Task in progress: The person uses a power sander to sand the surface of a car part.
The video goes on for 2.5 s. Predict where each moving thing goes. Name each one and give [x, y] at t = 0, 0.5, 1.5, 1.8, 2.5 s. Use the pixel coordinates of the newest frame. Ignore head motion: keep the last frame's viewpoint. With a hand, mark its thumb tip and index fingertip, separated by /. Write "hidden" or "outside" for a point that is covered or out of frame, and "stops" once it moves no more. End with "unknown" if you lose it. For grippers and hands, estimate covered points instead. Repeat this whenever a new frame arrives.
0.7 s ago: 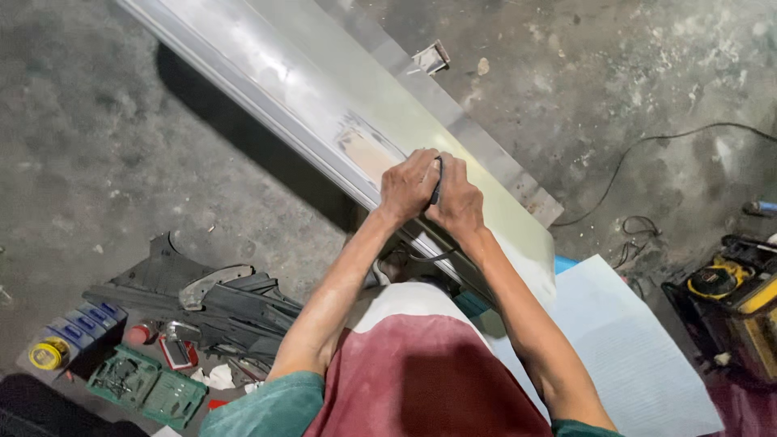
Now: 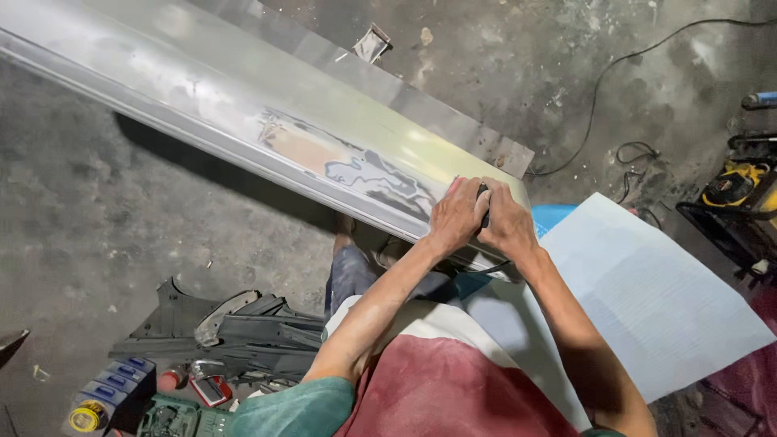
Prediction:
black and red power sander: [482, 208] [408, 187] [461, 215] [510, 240] [493, 215]
left hand: [492, 192]/[483, 192] [409, 172]/[410, 164] [465, 202]/[463, 194] [521, 233]/[513, 222] [510, 198]/[506, 190]
right hand: [483, 223]/[482, 179] [413, 205]/[409, 160] [466, 237]/[460, 189] [514, 247]/[510, 214] [483, 228]/[509, 192]

